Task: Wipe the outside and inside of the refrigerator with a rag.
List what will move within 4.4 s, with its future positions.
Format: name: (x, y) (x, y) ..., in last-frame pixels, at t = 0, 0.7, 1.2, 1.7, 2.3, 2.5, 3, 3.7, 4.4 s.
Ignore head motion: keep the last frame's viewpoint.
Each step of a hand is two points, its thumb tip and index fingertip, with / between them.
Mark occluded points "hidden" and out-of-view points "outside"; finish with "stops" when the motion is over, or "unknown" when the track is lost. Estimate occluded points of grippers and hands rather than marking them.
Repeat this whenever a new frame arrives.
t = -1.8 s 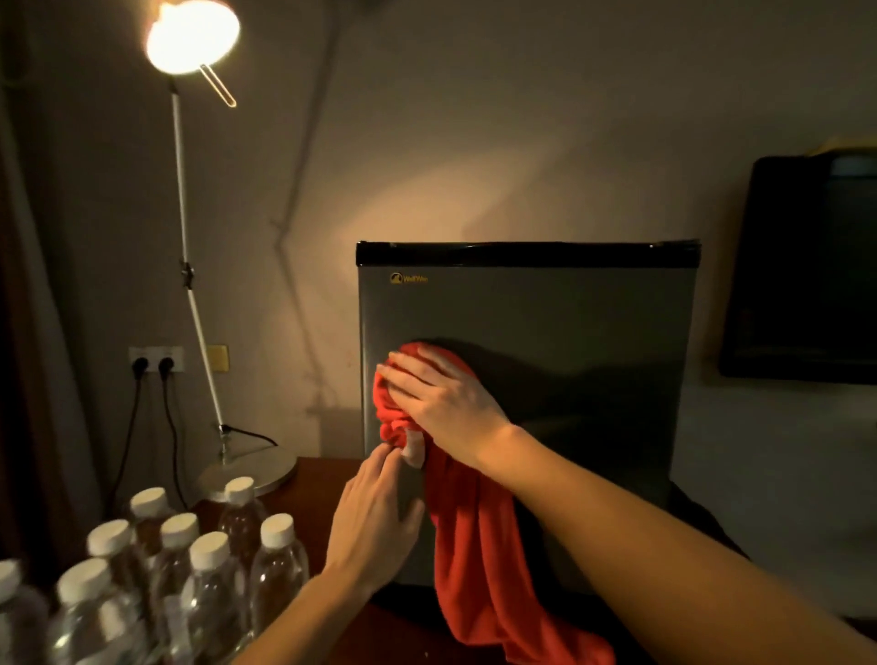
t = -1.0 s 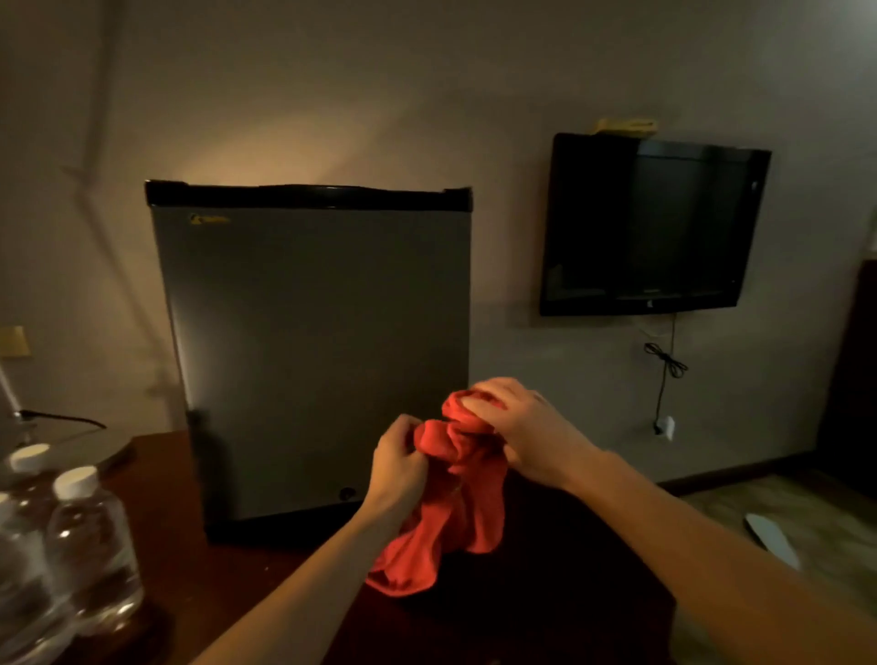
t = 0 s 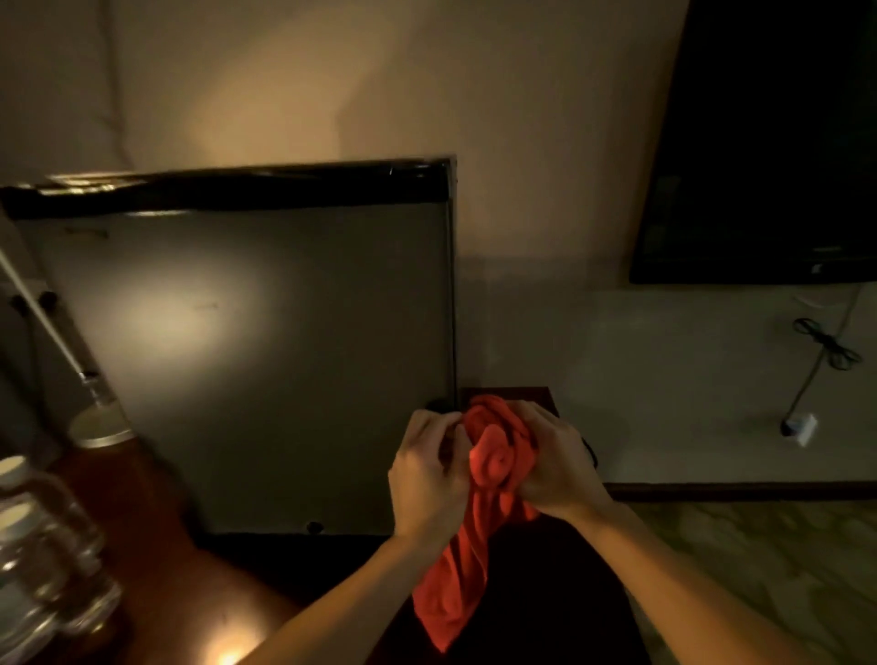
red rag: (482, 494) (591, 384) (592, 313) (547, 296) (516, 291) (518, 285) (573, 290) (488, 300) (480, 264)
left hand: (461, 428)/(467, 419) (469, 362)/(455, 295) (517, 295)/(482, 256) (502, 291)/(471, 268) (487, 294)/(460, 292) (497, 308)/(469, 293) (494, 343)/(469, 311) (492, 362)/(464, 329) (496, 317)/(457, 297)
right hand: (490, 456)/(490, 412) (574, 316)/(551, 263) (562, 253)/(540, 234) (551, 255)/(542, 249) (483, 252)/(485, 224) (486, 226)/(483, 231) (554, 300)/(519, 236) (478, 269)/(454, 242) (472, 267)/(451, 217)

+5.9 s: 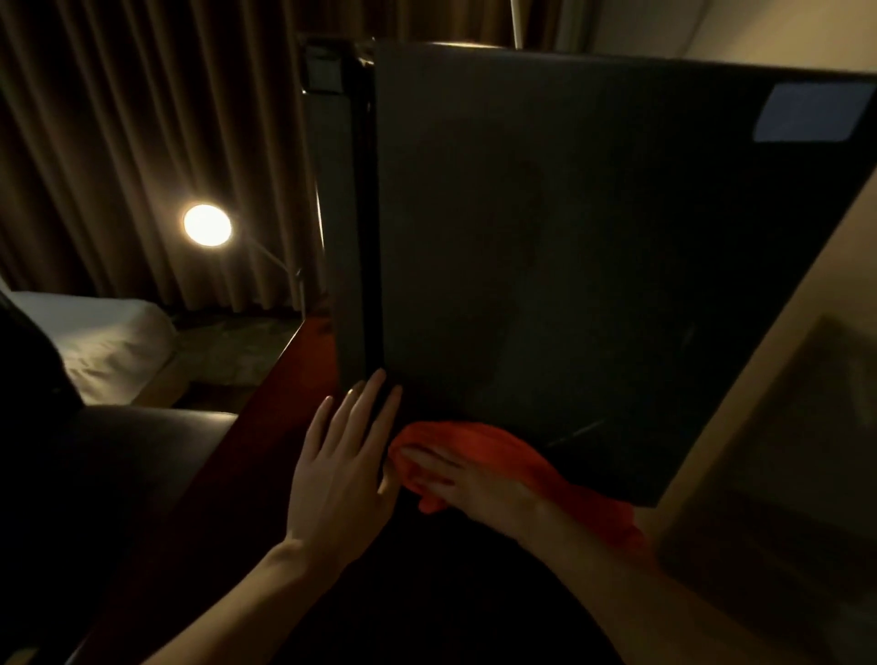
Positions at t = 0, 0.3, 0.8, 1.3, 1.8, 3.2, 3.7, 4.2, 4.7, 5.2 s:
red rag: (496, 463) (549, 400) (688, 401) (526, 470) (535, 322) outside outside (583, 11) (483, 25) (653, 13)
left hand: (394, 466)/(390, 388) (407, 465)/(408, 384) (443, 496)/(449, 406) (422, 483)/(426, 401) (426, 339)/(438, 246) outside outside outside (409, 30)/(435, 27) (459, 40)/(486, 32)
right hand: (464, 489)/(404, 471) (527, 390)/(481, 321) (660, 344)/(690, 257) (523, 490)/(459, 468) (518, 333)/(465, 239) outside outside (520, 1)/outside (454, 16)/(508, 7) (583, 48)/(621, 41)

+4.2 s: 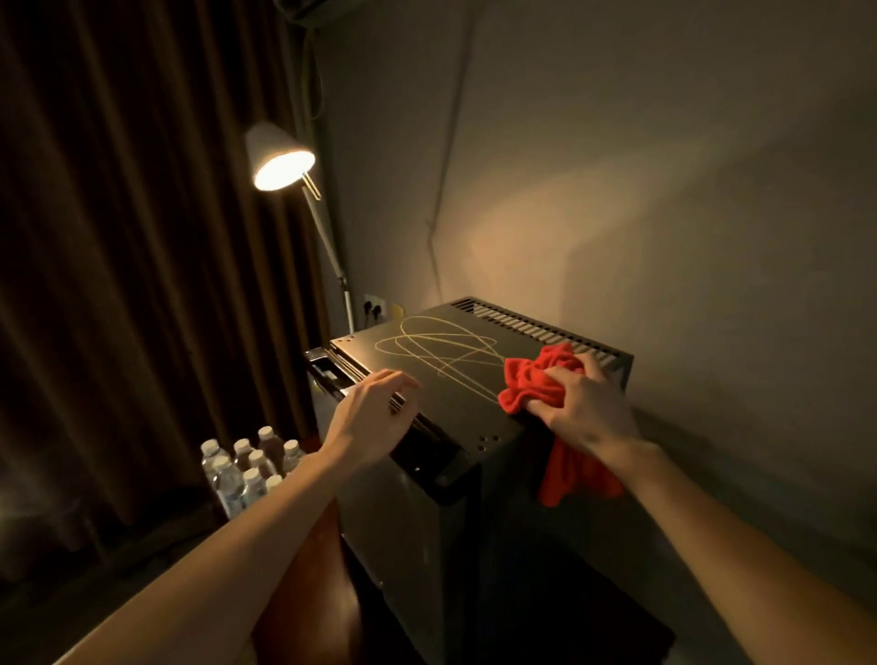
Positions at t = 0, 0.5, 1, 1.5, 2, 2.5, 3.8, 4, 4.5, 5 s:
red rag: (551, 398) (508, 415) (545, 356) (490, 355) (465, 380) (478, 358) (448, 329) (436, 328) (443, 316) (384, 313)
left hand: (412, 394)/(422, 384) (431, 403)/(441, 391) (433, 374)/(443, 361) (435, 359)/(448, 351) (418, 360)/(428, 354) (386, 333)/(395, 329) (336, 332)/(347, 333) (325, 320)/(337, 322) (366, 319)/(378, 314) (374, 314)/(384, 313)
right hand: (523, 401)/(542, 370) (490, 414)/(500, 388) (515, 371)/(521, 355) (465, 364)/(480, 339) (437, 411)/(433, 373) (420, 359)/(418, 343) (423, 334)/(426, 322) (378, 332)/(378, 325) (421, 326)/(420, 312) (363, 331)/(364, 320)

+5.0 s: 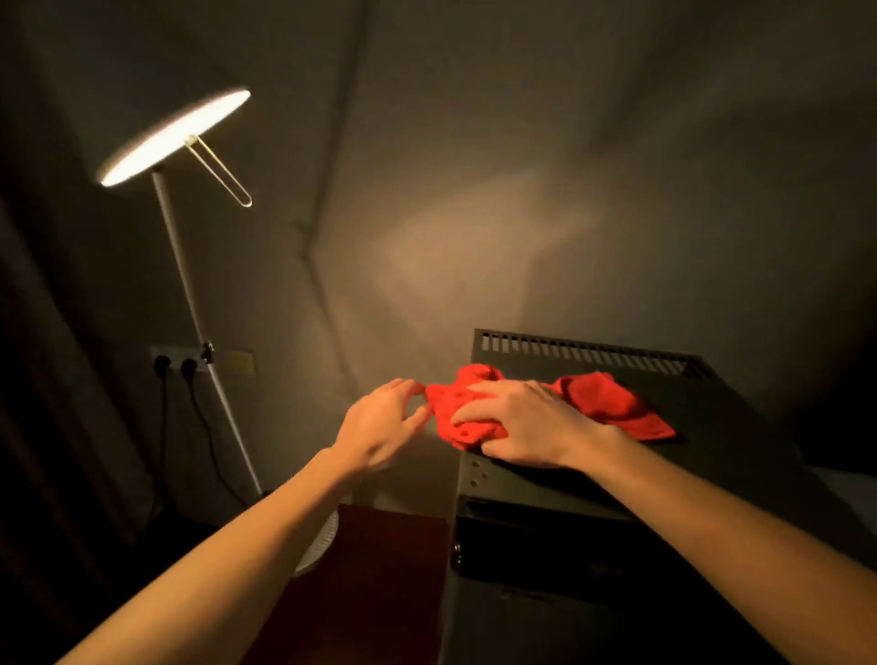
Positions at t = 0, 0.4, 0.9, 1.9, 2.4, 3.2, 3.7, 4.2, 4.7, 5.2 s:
red rag: (514, 404) (615, 383) (562, 391) (422, 458) (331, 506) (315, 520) (397, 576) (403, 543) (416, 524) (434, 461)
left hand: (430, 403)/(425, 393) (462, 414)/(460, 399) (465, 389)/(456, 385) (392, 480)/(403, 437) (298, 508)/(328, 496) (336, 512)/(325, 506) (408, 538)/(423, 548) (418, 496)/(449, 497) (431, 496)/(433, 476) (450, 427)/(462, 422)
right hand: (486, 446)/(454, 424) (573, 399)/(560, 385) (546, 430)/(515, 391) (395, 516)/(357, 471) (328, 512)/(295, 459) (358, 501)/(326, 474) (428, 579)/(415, 551) (408, 530)/(388, 482) (396, 505)/(396, 447) (432, 413)/(442, 386)

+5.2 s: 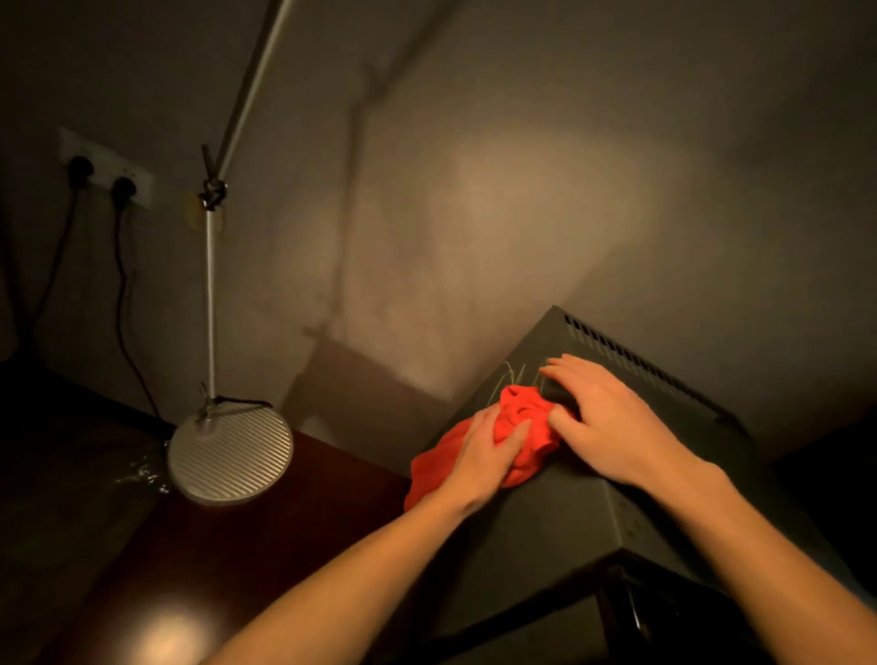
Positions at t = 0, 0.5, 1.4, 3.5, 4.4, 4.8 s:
red rag: (486, 446) (511, 365) (485, 381) (384, 549) (420, 482) (447, 563)
left hand: (531, 419)/(525, 410) (536, 339)/(531, 337) (524, 358)/(524, 351) (436, 502)/(433, 495) (459, 467)/(455, 452) (496, 568)/(489, 521)
right hand: (551, 410)/(542, 370) (566, 371)/(557, 338) (514, 368)/(516, 353) (416, 497)/(419, 482) (463, 449)/(451, 436) (500, 508)/(484, 494)

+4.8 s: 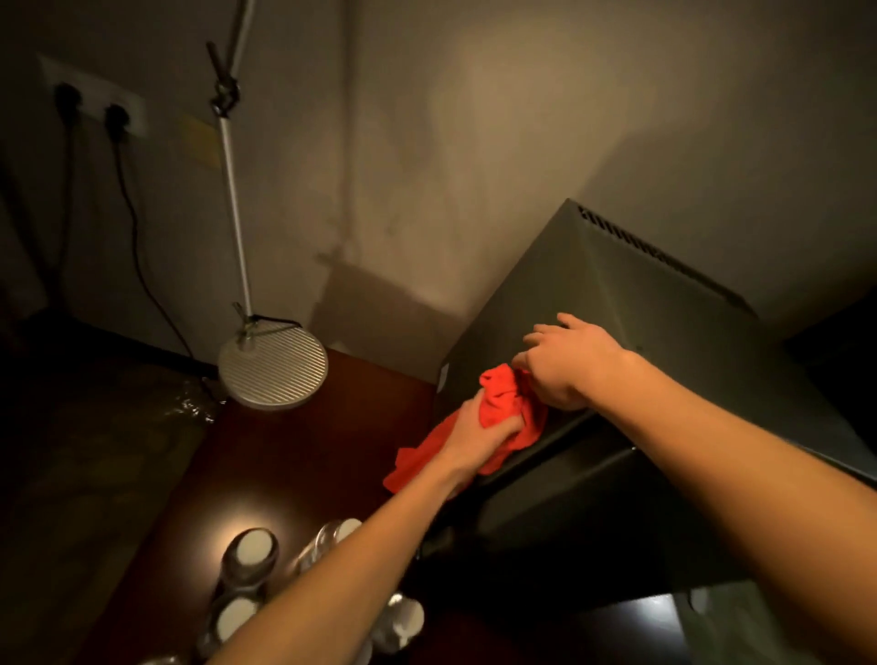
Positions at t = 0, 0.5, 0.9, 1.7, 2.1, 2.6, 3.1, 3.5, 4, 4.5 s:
red rag: (482, 428) (450, 445) (423, 444) (557, 316) (627, 335) (687, 323) (713, 325) (727, 348) (751, 394) (756, 498)
left hand: (526, 425)/(516, 394) (503, 432)/(504, 404) (450, 428)/(450, 418) (573, 339)/(574, 301) (718, 378)/(679, 324) (754, 283)/(757, 260) (704, 329)/(695, 321) (720, 345)/(738, 325) (628, 368)/(638, 366) (654, 515)/(645, 487)
right hand: (528, 375)/(512, 369) (486, 392)/(473, 385) (451, 415)/(441, 401) (565, 306)/(557, 296) (711, 337)/(684, 306) (766, 338)/(761, 328) (731, 321)/(736, 327) (729, 390)/(721, 301) (728, 436)/(784, 415) (741, 568)/(780, 508)

